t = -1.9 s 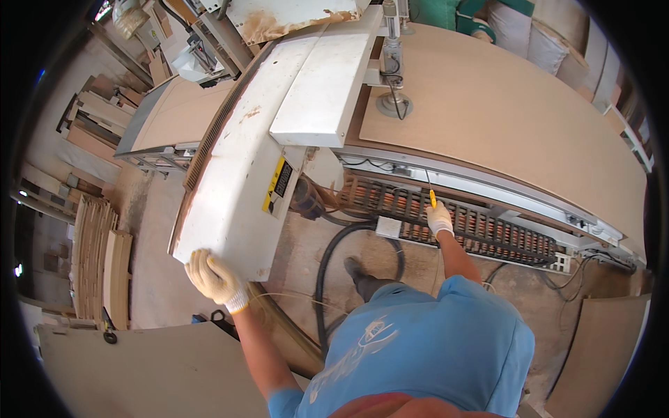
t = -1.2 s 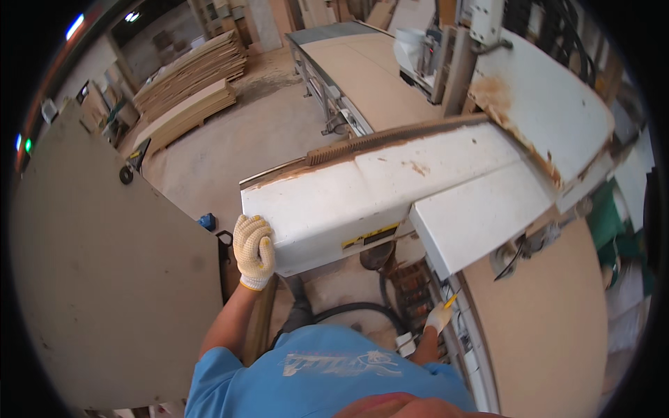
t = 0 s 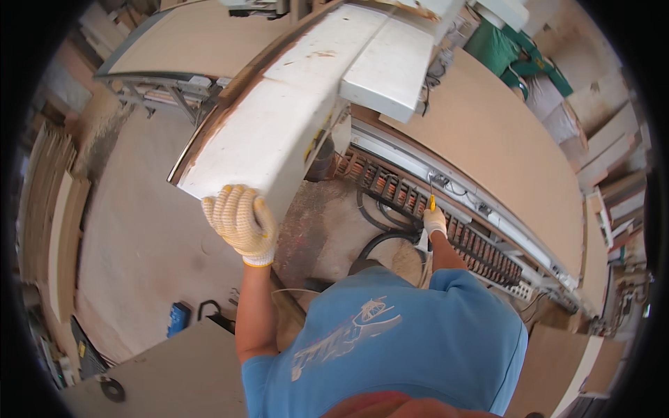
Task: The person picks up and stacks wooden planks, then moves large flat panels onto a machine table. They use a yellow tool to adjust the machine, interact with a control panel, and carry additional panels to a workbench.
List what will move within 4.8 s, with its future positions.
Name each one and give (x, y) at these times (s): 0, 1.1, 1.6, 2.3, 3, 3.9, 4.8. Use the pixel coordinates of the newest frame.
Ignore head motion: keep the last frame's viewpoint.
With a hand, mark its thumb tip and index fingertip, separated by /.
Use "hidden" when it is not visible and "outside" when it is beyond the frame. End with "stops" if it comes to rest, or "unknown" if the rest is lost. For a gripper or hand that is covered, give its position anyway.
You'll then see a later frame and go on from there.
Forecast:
yellow air blow gun with hose: (432, 204) (391, 166) (369, 169) (242, 142) (153, 93) (164, 217) (169, 340)
left hand: (250, 195)/(250, 191) (244, 214)/(234, 206) (275, 224)/(271, 211) (136, 240)/(138, 238) (124, 246)/(125, 248) (146, 160)/(147, 161) (210, 214)/(212, 212)
right hand: (424, 208)/(429, 209) (386, 170)/(391, 169) (362, 177)/(368, 174) (234, 143)/(235, 152) (146, 97)/(148, 101) (161, 218)/(165, 225) (166, 328)/(176, 335)

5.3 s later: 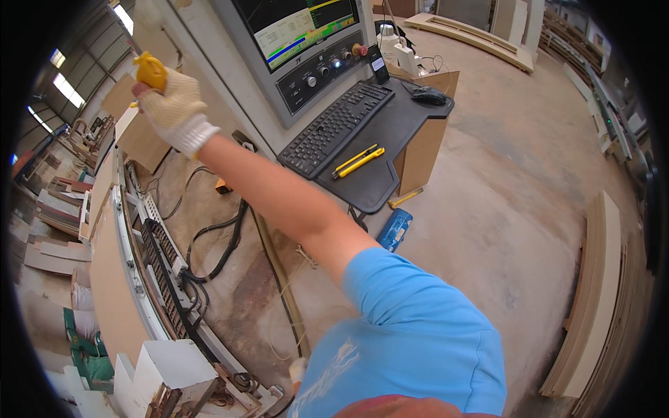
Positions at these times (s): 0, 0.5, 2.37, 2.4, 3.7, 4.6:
yellow air blow gun with hose: (151, 72) (155, 98) (160, 122) stops
left hand: (303, 356)/(305, 357) (322, 365)/(324, 369) (343, 234)/(333, 233) (343, 233)/(333, 233) (352, 232)/(340, 232) (365, 216)/(358, 211)
right hand: (138, 90)/(141, 86) (155, 111)/(167, 106) (372, 79)/(368, 76) (371, 79)/(368, 76) (378, 90)/(377, 73) (492, 89)/(480, 103)

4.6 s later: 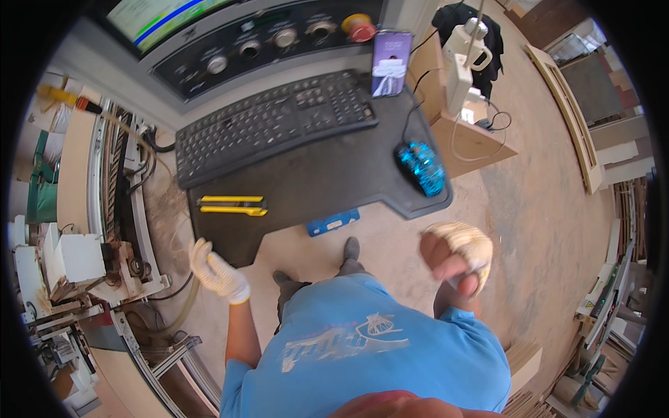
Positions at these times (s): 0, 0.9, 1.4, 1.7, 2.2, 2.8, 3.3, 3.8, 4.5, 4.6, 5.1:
left hand: (210, 252)/(208, 242) (219, 301)/(223, 301) (168, 211)/(171, 215) (125, 209)/(126, 208) (99, 240)/(104, 233) (100, 243)/(102, 239) (119, 157)/(120, 160) (113, 96)/(117, 96) (120, 58)/(125, 55) (120, 60)/(124, 56) (119, 65)/(121, 63)
right hand: (472, 293)/(437, 280) (121, 256)/(123, 254) (184, 146)/(189, 129) (202, 161)/(205, 160) (155, 141)/(160, 139) (135, 116)/(140, 115) (151, 92)/(154, 93) (160, 45)/(162, 46) (197, 8)/(200, 8) outside outside

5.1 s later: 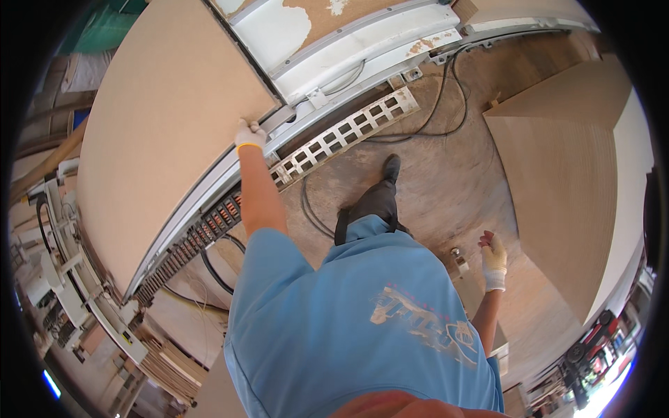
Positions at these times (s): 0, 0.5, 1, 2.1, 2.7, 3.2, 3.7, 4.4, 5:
left hand: (238, 119)/(245, 119) (422, 210)/(404, 207) (524, 242)/(513, 245) (559, 219)/(555, 228) (492, 133)/(484, 139) (495, 141)/(487, 144) (497, 143)/(488, 144) (490, 164)/(483, 162) (463, 217)/(454, 217)
right hand: (486, 244)/(485, 233) (606, 141)/(604, 132) (593, 98)/(587, 94) (594, 96)/(589, 93) (597, 100)/(592, 94) (596, 101)/(592, 99) (593, 98)/(590, 91) stops

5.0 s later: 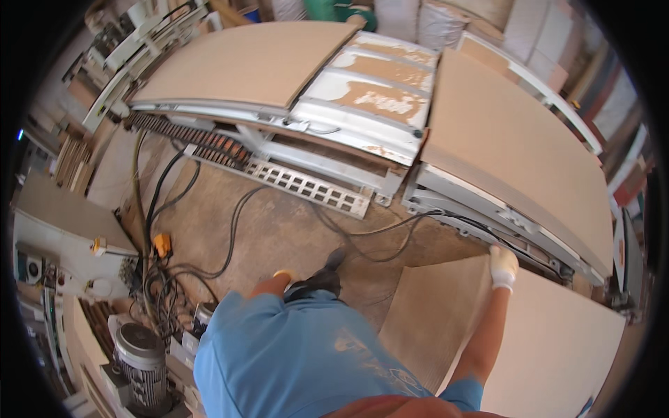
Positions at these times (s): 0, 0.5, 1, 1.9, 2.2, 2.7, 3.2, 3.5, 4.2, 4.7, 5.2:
left hand: (303, 281)/(299, 280) (379, 192)/(376, 197) (461, 156)/(461, 147) (485, 157)/(478, 150) (532, 183)/(529, 175) (573, 223)/(574, 215) (577, 218)/(576, 210) (597, 240)/(596, 233) (604, 246)/(604, 241) (603, 243)/(602, 241) (600, 275)/(597, 274)
right hand: (494, 247)/(496, 252) (485, 269)/(488, 271) (496, 247)/(504, 250) (578, 324)/(580, 328) (579, 329)/(581, 332) (589, 338)/(590, 342) (610, 335)/(611, 335) (614, 337)/(615, 337) (608, 342)/(606, 343) (618, 259)/(617, 256) (605, 229)/(601, 226)

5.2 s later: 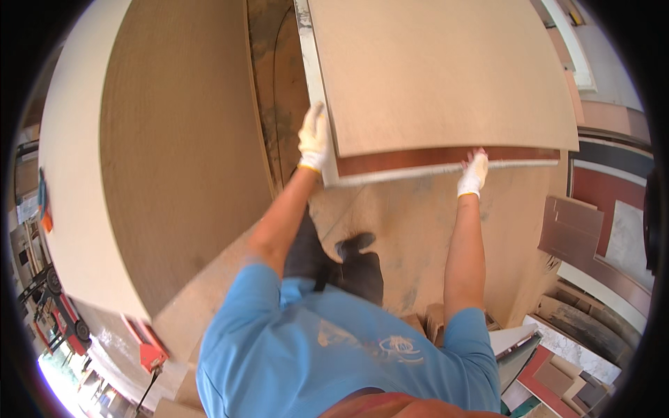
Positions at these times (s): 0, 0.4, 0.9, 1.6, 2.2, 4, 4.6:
low stack of large MDF panels: (439, 68) (398, 52) (399, 46) outside (428, 53) stops
left hand: (322, 116)/(319, 103) (344, 144)/(340, 114) (347, 141)/(344, 116) (356, 89)/(338, 75) (305, 7)/(307, 16) unknown
right hand: (481, 151)/(479, 148) (476, 172)/(468, 160) (482, 172)/(474, 161) (413, 109)/(425, 94) (398, 122)/(414, 108) outside unknown

